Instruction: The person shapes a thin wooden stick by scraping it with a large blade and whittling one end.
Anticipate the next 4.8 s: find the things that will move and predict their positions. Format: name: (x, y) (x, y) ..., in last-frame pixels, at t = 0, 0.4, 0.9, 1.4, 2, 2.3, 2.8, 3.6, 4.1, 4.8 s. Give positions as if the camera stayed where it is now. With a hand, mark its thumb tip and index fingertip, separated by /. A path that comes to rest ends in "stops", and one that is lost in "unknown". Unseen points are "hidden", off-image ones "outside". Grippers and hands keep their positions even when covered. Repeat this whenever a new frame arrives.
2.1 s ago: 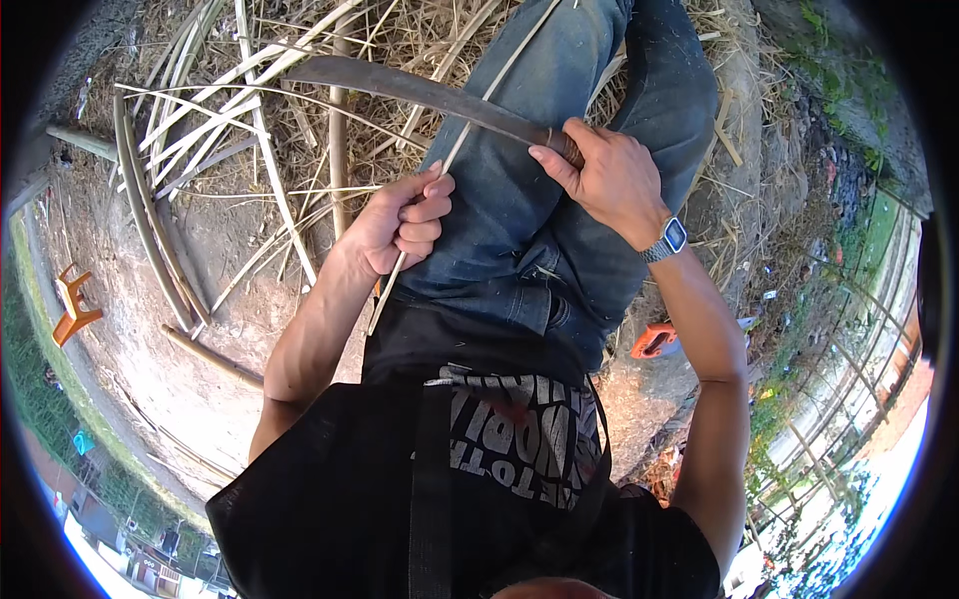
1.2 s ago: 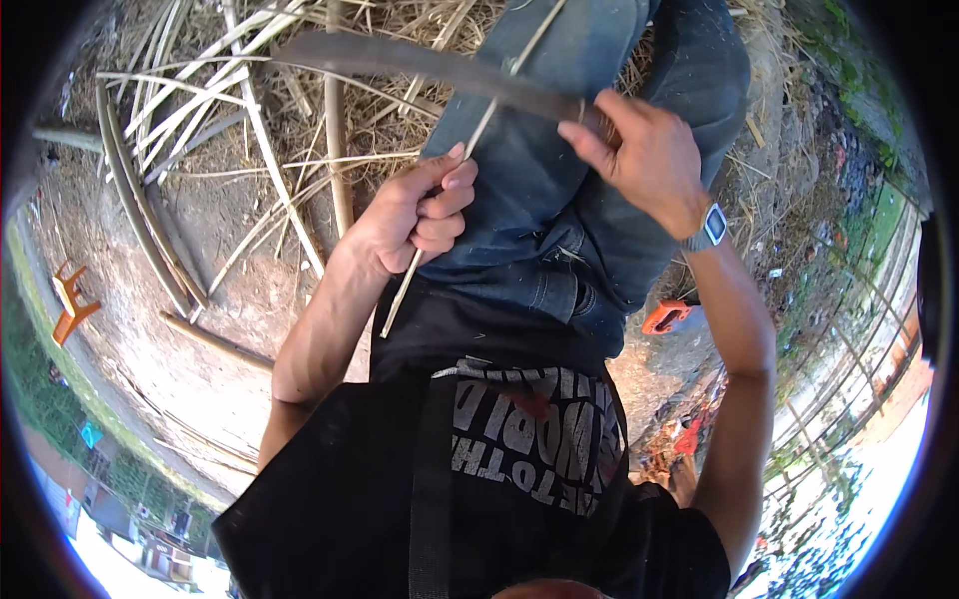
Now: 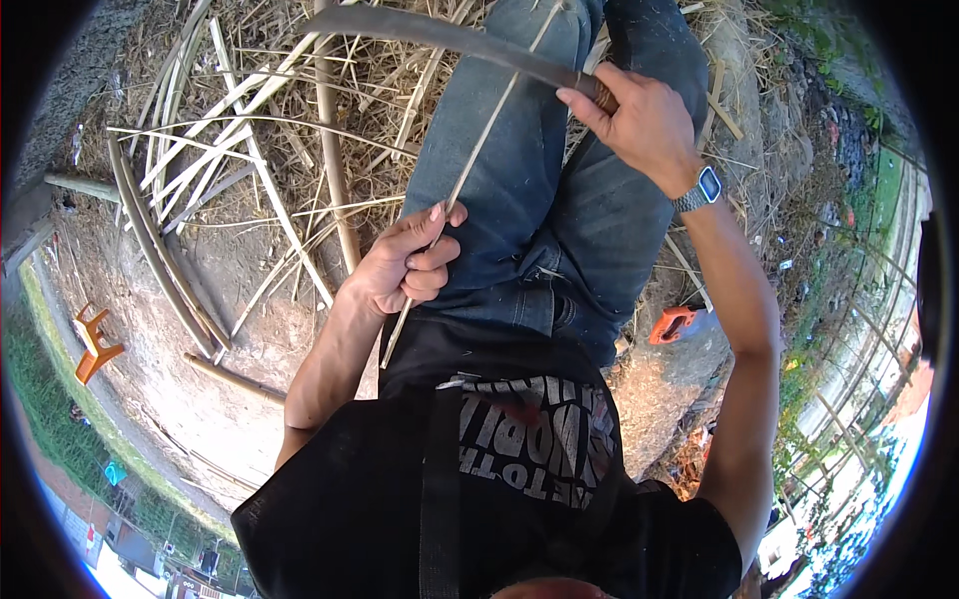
machete with wooden handle: (468, 42) (451, 76) (422, 137) (434, 108) (427, 92) (457, 61) (463, 65) outside (470, 46) (485, 34)
thin pale bamboo stick: (463, 178) (474, 171) (471, 174) (462, 182) (474, 158) (479, 155) (480, 160) (460, 190) (474, 164) (450, 189)
left hand: (434, 199)/(451, 222) (462, 171)/(473, 200) (457, 178)/(462, 204) (440, 198)/(444, 226) (460, 165)/(469, 195) (468, 162)/(478, 193) (471, 170)/(478, 199) (445, 215)/(450, 246) (459, 175)/(457, 206) (435, 200)/(429, 231)
right hand: (562, 99)/(603, 91) (550, 139)/(594, 131) (517, 179)/(566, 160) (531, 141)/(576, 119) (524, 145)/(577, 132) (546, 124)/(598, 122) (556, 119)/(608, 112) (606, 60)/(648, 71) (561, 107)/(607, 105) (577, 88)/(620, 87)

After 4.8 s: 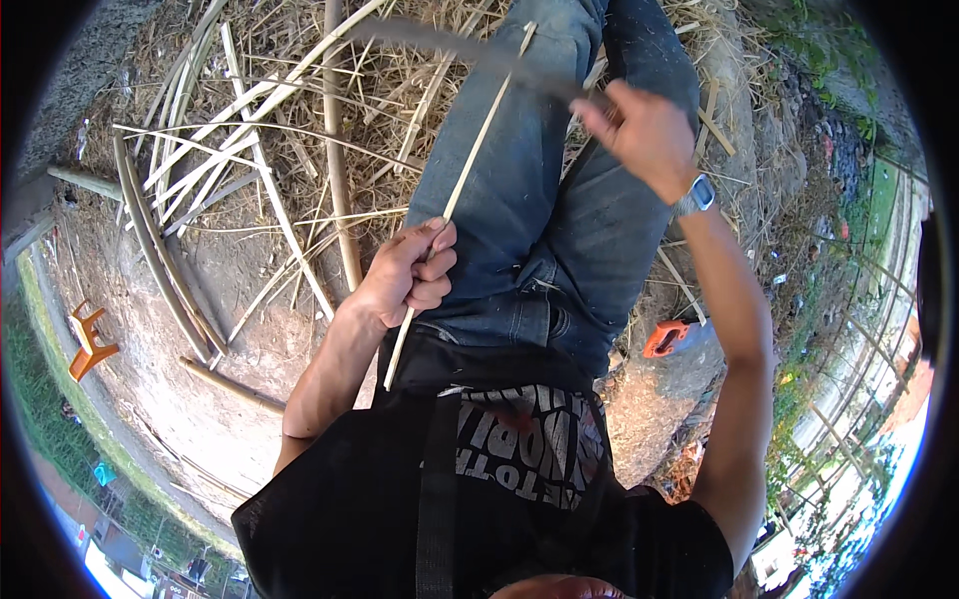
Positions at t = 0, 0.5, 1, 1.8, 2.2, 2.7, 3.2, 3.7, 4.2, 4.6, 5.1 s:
machete with wooden handle: (489, 55) (483, 41) (526, 34) (545, 11) outside outside (567, 23) (603, 27) outside (583, 59) (595, 39)
thin pale bamboo stick: (453, 202) (467, 176) (476, 165) (465, 184) (397, 84) outside outside outside outside (425, 84) (446, 136)
left hand: (437, 213)/(432, 242) (441, 207)/(452, 233) (459, 177)/(473, 203) (432, 234)/(433, 263) (386, 150)/(414, 164) outside outside outside (440, 53)/(454, 36) (415, 131)/(424, 110) (427, 190)/(444, 179)
right hand: (574, 109)/(615, 108) (582, 91)/(624, 88) (597, 95)/(632, 116) (609, 75)/(645, 85) (612, 49)/(604, 83) (520, 137)/(552, 115) (521, 182)/(547, 153) (531, 176)/(559, 145) (570, 162)/(585, 178) (591, 152)/(589, 172) (591, 127)/(590, 156)

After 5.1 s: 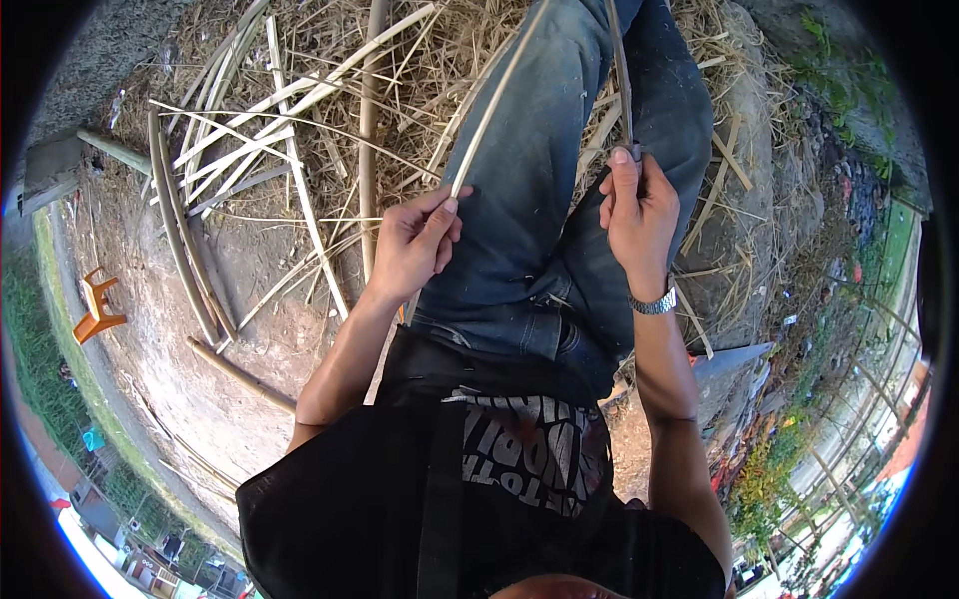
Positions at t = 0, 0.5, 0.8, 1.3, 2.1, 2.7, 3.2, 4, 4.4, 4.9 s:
machete with wooden handle: (620, 63) (508, 63) (475, 145) (536, 48) (462, 152) (454, 171) (591, 25) (690, 74) (634, 59) (544, 37)
thin pale bamboo stick: (474, 147) (490, 169) (489, 178) (485, 175) (496, 159) (494, 162) (510, 138) outside (433, 141) (527, 161)
left hand: (451, 196)/(469, 188) (458, 218)/(477, 221) (460, 224)/(479, 229) (446, 222)/(468, 241) (461, 196)/(472, 221) (455, 201)/(465, 231) (456, 196)/(476, 236) (411, 65)/(448, 49) (507, 171)/(514, 157) (414, 184)/(410, 185)
right hand: (612, 147)/(610, 176) (578, 145)/(614, 142) (551, 197)/(582, 170) (597, 130)/(626, 133) (541, 219)/(537, 171) (537, 225)/(526, 182) (618, 113)/(632, 67) (642, 149)/(655, 106) (597, 164)/(631, 136) (598, 147)/(614, 122)

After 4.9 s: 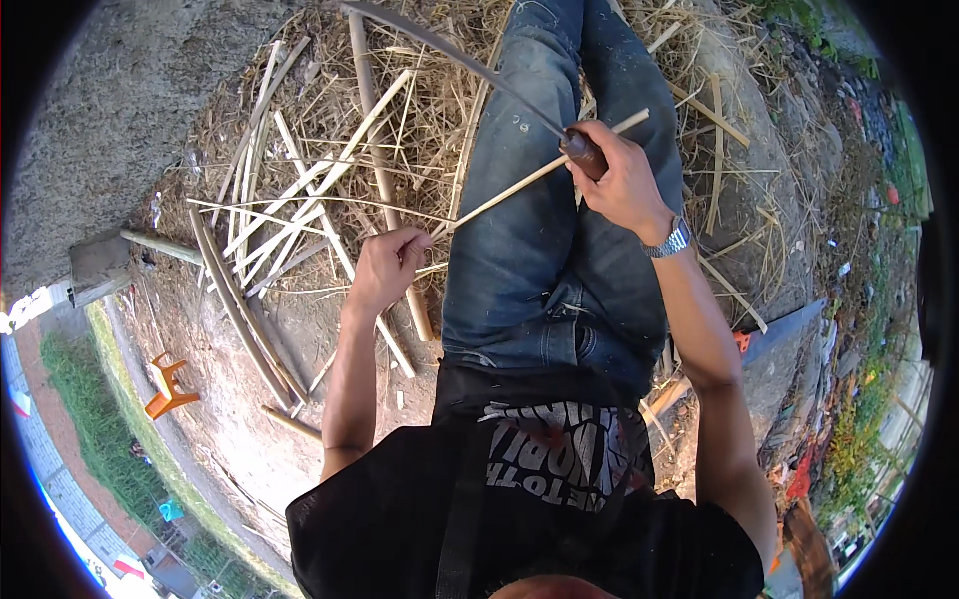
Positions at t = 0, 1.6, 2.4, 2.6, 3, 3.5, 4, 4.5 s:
machete with wooden handle: (489, 76) (487, 128) (454, 212) (458, 202) (442, 249) (461, 231) (475, 160) (467, 149)
thin pale bamboo stick: (512, 189) (470, 194) (498, 171) (499, 174) (505, 177) (456, 203) (517, 125) (506, 143)
left hand: (425, 232)/(424, 235) (414, 292)/(419, 295) (444, 274)/(451, 275) (448, 278)/(453, 277) (454, 281)/(459, 279) (365, 313)/(370, 305) (474, 205)/(473, 198) (454, 241)/(452, 232)
right hand: (569, 157)/(575, 129) (553, 172)/(535, 145) (522, 247)/(511, 216) (537, 235)/(524, 205) (534, 261)/(512, 240) (573, 263)/(553, 232) (562, 192)/(546, 163) (552, 183)/(536, 157)

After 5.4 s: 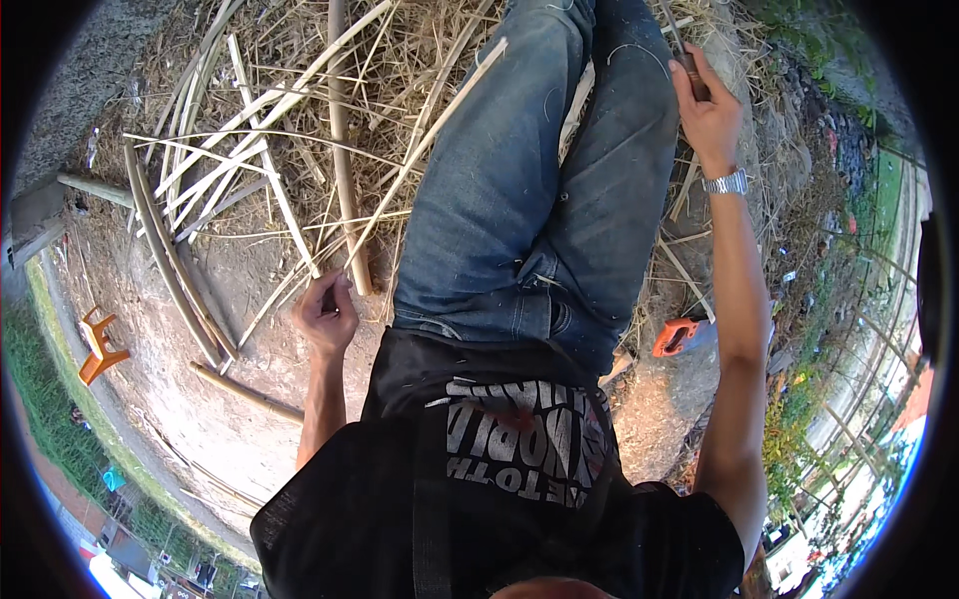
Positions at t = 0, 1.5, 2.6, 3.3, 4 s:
machete with wooden handle: (668, 18) (452, 78) (445, 87) (733, 31) outside
thin pale bamboo stick: (421, 147) (523, 59) (513, 83) (461, 113) (526, 80)
left hand: (342, 270)/(342, 260) (439, 166)/(441, 171) (407, 211)/(413, 214) (375, 239)/(383, 242) (416, 187)/(414, 178)
right hand: (667, 64)/(679, 39) (530, 147)/(527, 111) (563, 131)/(558, 97) (724, 62)/(739, 45) (624, 107)/(635, 75)

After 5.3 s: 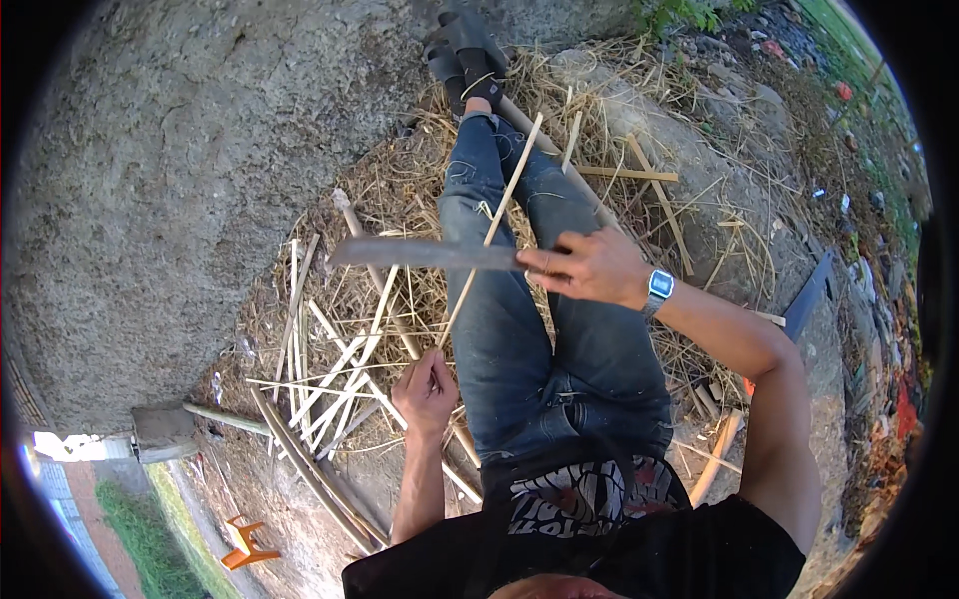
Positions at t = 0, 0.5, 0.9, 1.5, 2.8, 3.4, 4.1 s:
machete with wooden handle: (450, 255) (449, 288) (479, 211) (597, 119) (463, 183) (477, 145) (465, 176)
thin pale bamboo stick: (490, 234) (531, 234) (502, 236) (453, 199) (457, 213) (369, 235) (398, 236)
left hand: (436, 350)/(434, 344) (445, 349)/(448, 342) (425, 352)/(428, 346) (458, 336)/(465, 339) (420, 203)/(423, 201) (336, 237)/(334, 213) (403, 269)/(414, 256)
right hand: (546, 270)/(524, 248) (544, 287)/(527, 265) (567, 248)/(554, 218) (583, 192)/(589, 181) (506, 300)/(515, 264) (511, 272)/(531, 238) (525, 268)/(530, 247)

